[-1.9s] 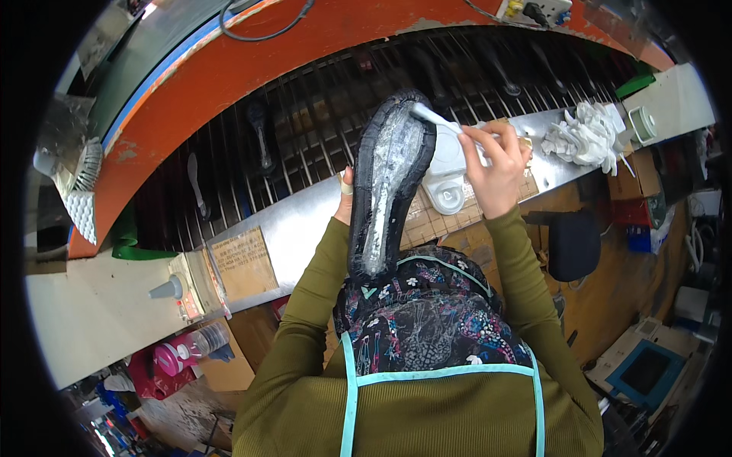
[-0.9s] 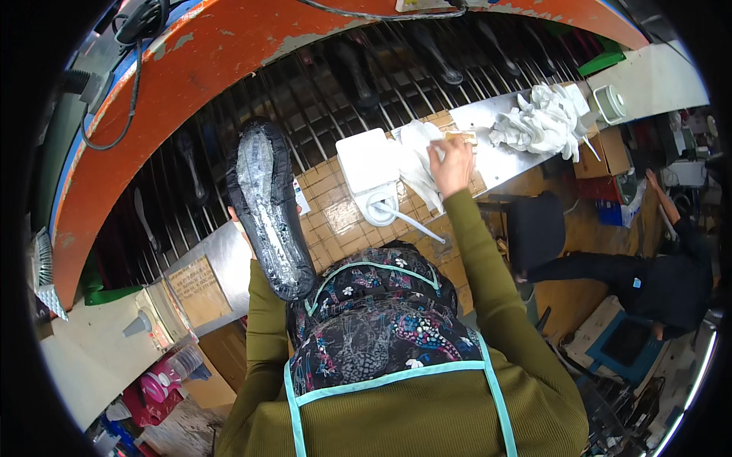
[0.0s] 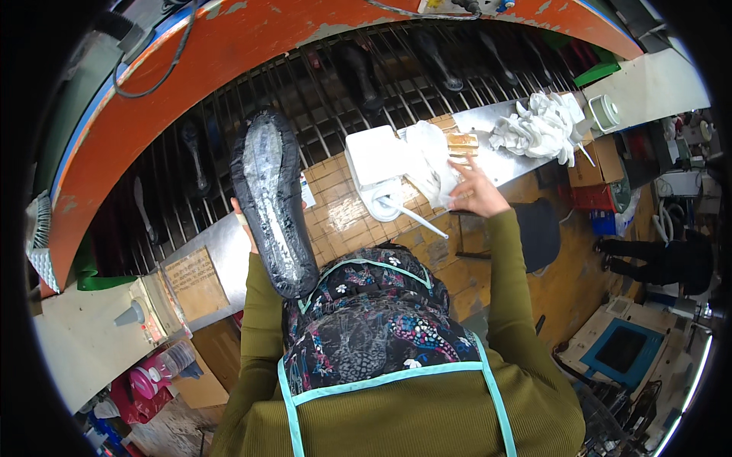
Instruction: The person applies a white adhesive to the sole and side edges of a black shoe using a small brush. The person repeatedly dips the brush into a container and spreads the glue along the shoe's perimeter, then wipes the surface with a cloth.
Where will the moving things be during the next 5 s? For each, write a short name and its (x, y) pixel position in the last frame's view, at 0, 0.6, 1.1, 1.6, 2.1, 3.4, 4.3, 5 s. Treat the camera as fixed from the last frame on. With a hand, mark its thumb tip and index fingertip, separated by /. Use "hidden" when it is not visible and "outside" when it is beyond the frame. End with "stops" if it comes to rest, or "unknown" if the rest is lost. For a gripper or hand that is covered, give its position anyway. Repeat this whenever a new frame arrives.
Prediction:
black shoe: (273, 203) (277, 207) (236, 218) (246, 203) (256, 210) (279, 209) (276, 213) (296, 223)
white sole-shaped fabric piece: (435, 171) (273, 235) (340, 241) (296, 288) (250, 253) (258, 199) (264, 206) (298, 240)
left hand: (229, 204)/(264, 179) (225, 200)/(290, 160) (188, 229)/(236, 192) (194, 208)/(245, 172) (201, 218)/(271, 167) (223, 207)/(284, 164) (219, 214)/(286, 172) (244, 240)/(304, 181)
right hand: (451, 204)/(451, 196) (271, 202)/(274, 183) (347, 223)/(344, 200) (324, 311)/(303, 274) (259, 248)/(257, 217) (309, 268)/(296, 264) (302, 326)/(284, 277) (288, 206)/(297, 184)

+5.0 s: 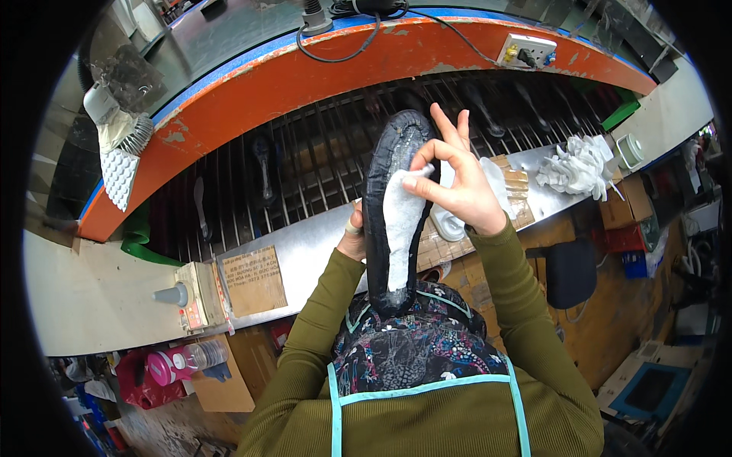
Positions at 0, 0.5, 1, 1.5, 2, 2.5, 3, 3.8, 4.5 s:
black shoe: (396, 214) (403, 213) (400, 212) (394, 217) (373, 216) (378, 206) (398, 203) (382, 197) (368, 187)
small white glue brush: (487, 253) (487, 253) (487, 253) (487, 253) (470, 234) (474, 240) (432, 188) (398, 150) (395, 206)
white sole-shaped fabric piece: (401, 223) (410, 213) (405, 207) (396, 197) (370, 198) (376, 191) (399, 193) (387, 188) (365, 172)
left hand: (354, 215)/(401, 184) (359, 209)/(406, 181) (351, 203)/(402, 177) (353, 197)/(401, 189) (326, 203)/(381, 194) (331, 195)/(385, 187) (356, 190)/(397, 181) (347, 198)/(379, 186) (327, 180)/(372, 173)
right hand: (407, 185)/(415, 171) (417, 168)/(424, 141) (407, 265)/(384, 203) (415, 323)/(397, 259) (467, 238)/(473, 231) (479, 241)/(475, 248) (448, 195)/(445, 187) (412, 160)/(413, 154) (416, 219)/(411, 208)

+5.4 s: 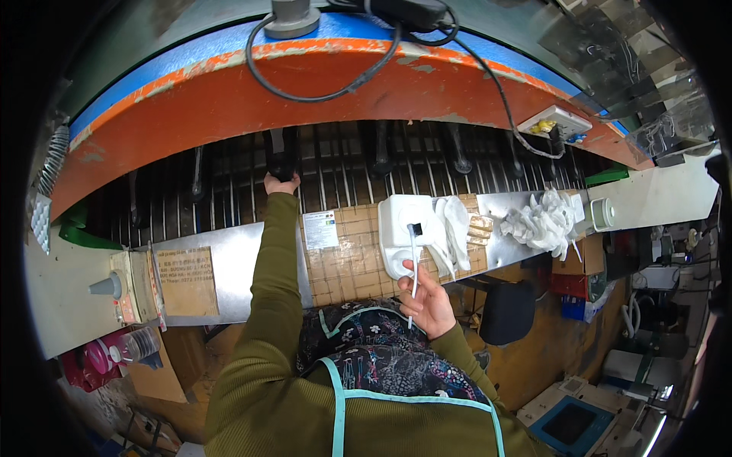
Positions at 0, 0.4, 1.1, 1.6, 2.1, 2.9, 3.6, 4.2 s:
black shoe: (280, 154) (251, 153) stops
small white glue brush: (414, 265) (308, 257) (177, 255) (201, 272) (193, 241) (188, 252) (217, 264) hidden
white sole-shaped fabric piece: (278, 141) (251, 144) stops
left hand: (268, 170)/(274, 163) (256, 217)/(245, 204) (228, 291)/(201, 283) (229, 301)/(204, 282) (223, 294)/(203, 280) (224, 296)/(202, 279) (219, 292)/(203, 278) (217, 288)/(203, 273)
right hand: (423, 269)/(405, 264) (324, 274)/(313, 255) (205, 260)/(186, 248) (228, 278)/(212, 264) (213, 243)/(199, 228) (207, 252)/(195, 239) (242, 266)/(219, 252) (214, 248)/(215, 243)

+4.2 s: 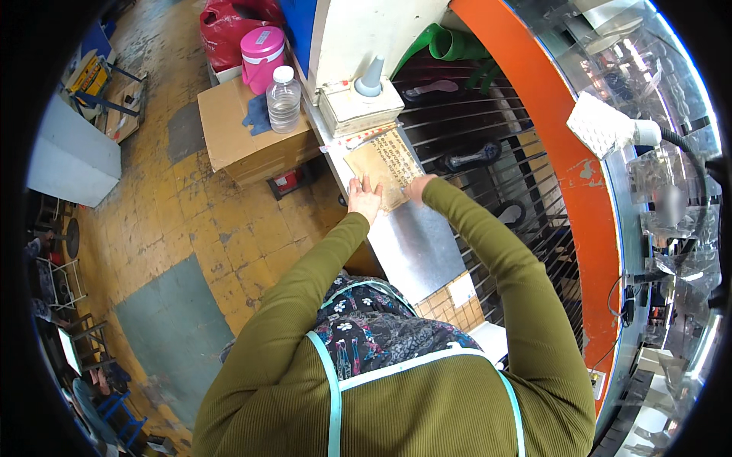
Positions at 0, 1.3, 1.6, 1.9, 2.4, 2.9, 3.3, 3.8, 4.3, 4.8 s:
small white glue brush: hidden (443, 234) (450, 215) (453, 216) (451, 231) (467, 256) (456, 231) (454, 219) (455, 249) (459, 293)
printed cardboard piece: (383, 167) (385, 202) (408, 199) (431, 209) (437, 216) (444, 218) (444, 216) (444, 214) (444, 213) (396, 190)
left hand: (370, 202)/(378, 183) (352, 231)/(380, 222) (385, 219)/(410, 211) (417, 217)/(436, 213) (430, 230)/(444, 225) (436, 231)/(447, 227) (431, 231)/(445, 225) (425, 225)/(442, 219) (424, 222)/(443, 217) (355, 212)/(381, 207)
right hand: (415, 196)/(413, 194) (452, 230)/(445, 217) (449, 225)/(450, 214) (449, 227)/(453, 216) (446, 239)/(449, 230) (470, 262)/(468, 248) (452, 248)/(454, 237) (449, 231)/(455, 222) (458, 261)/(454, 244) (462, 297)/(455, 282)

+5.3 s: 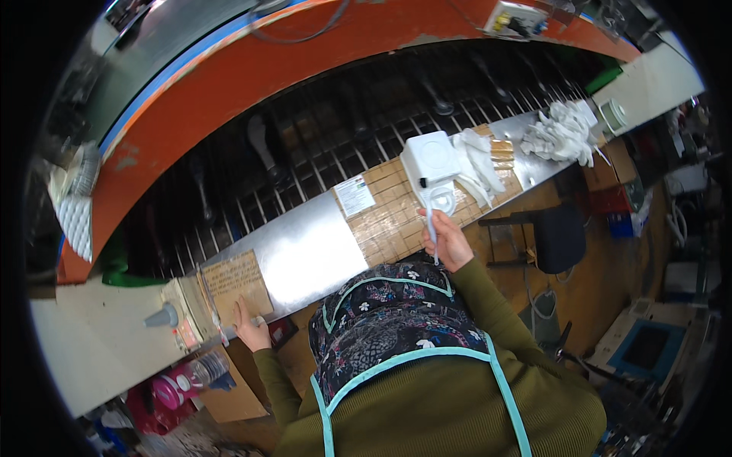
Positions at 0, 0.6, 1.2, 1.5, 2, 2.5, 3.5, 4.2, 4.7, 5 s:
small white glue brush: (429, 215) (454, 96) (334, 114) (374, 127) (503, 187) (463, 210) (469, 209) (491, 163) (501, 110) (487, 127)
black shoe on teal last: (355, 111) (355, 111) (355, 110) (373, 115) (416, 258) (269, 255) (395, 240) (489, 198) (518, 207) (521, 201)
left hand: (257, 316)/(243, 295) (372, 240)/(369, 241) (372, 302)/(359, 298) (341, 269)/(337, 259) (365, 309)/(399, 242) (304, 312)/(257, 234) (371, 234)/(318, 213) (429, 197)/(408, 150) (447, 203)/(444, 173) (445, 193)/(451, 183)
right hand: (436, 214)/(420, 211) (440, 111)/(448, 116) (333, 146)/(345, 107) (356, 116)/(364, 101) (484, 224)/(487, 205) (468, 213)/(469, 212) (477, 212)/(477, 210) (502, 187)/(507, 170) (515, 124)/(525, 109) (505, 138)/(510, 122)

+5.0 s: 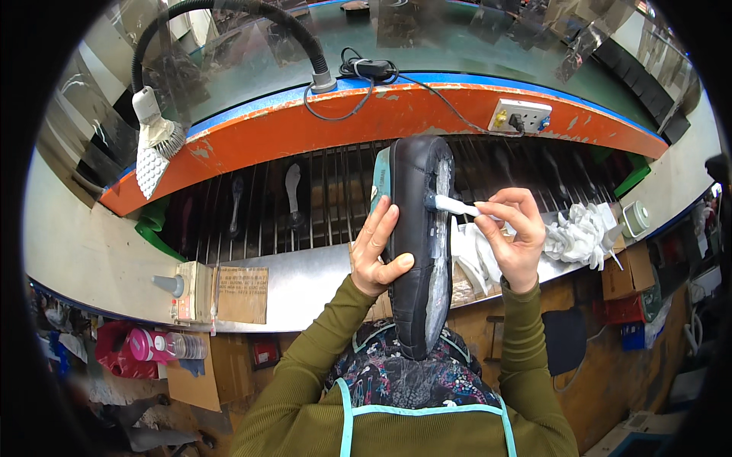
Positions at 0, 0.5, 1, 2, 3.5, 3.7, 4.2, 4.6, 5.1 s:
small white glue brush: (460, 208) (445, 228) (441, 224) (432, 250) (457, 294) (454, 294) (453, 272) (458, 301) (454, 277)
black shoe on teal last: (417, 243) (404, 235) (399, 237) (392, 248) (405, 251) stops
left hand: (415, 255)/(411, 244) (401, 239)/(398, 232) (393, 236)/(390, 229) (394, 249)/(390, 233) (395, 246)/(396, 210) (394, 251)/(396, 213) (396, 253)/(403, 217) (391, 253)/(393, 212) (391, 248)/(394, 208)
right hand: (475, 219)/(479, 205) (460, 236)/(462, 222) (452, 246)/(452, 238) (447, 261)/(447, 250) (465, 303)/(462, 294) (462, 305)/(460, 298) (464, 283)/(465, 274) (467, 309)/(467, 299) (465, 287)/(467, 278)

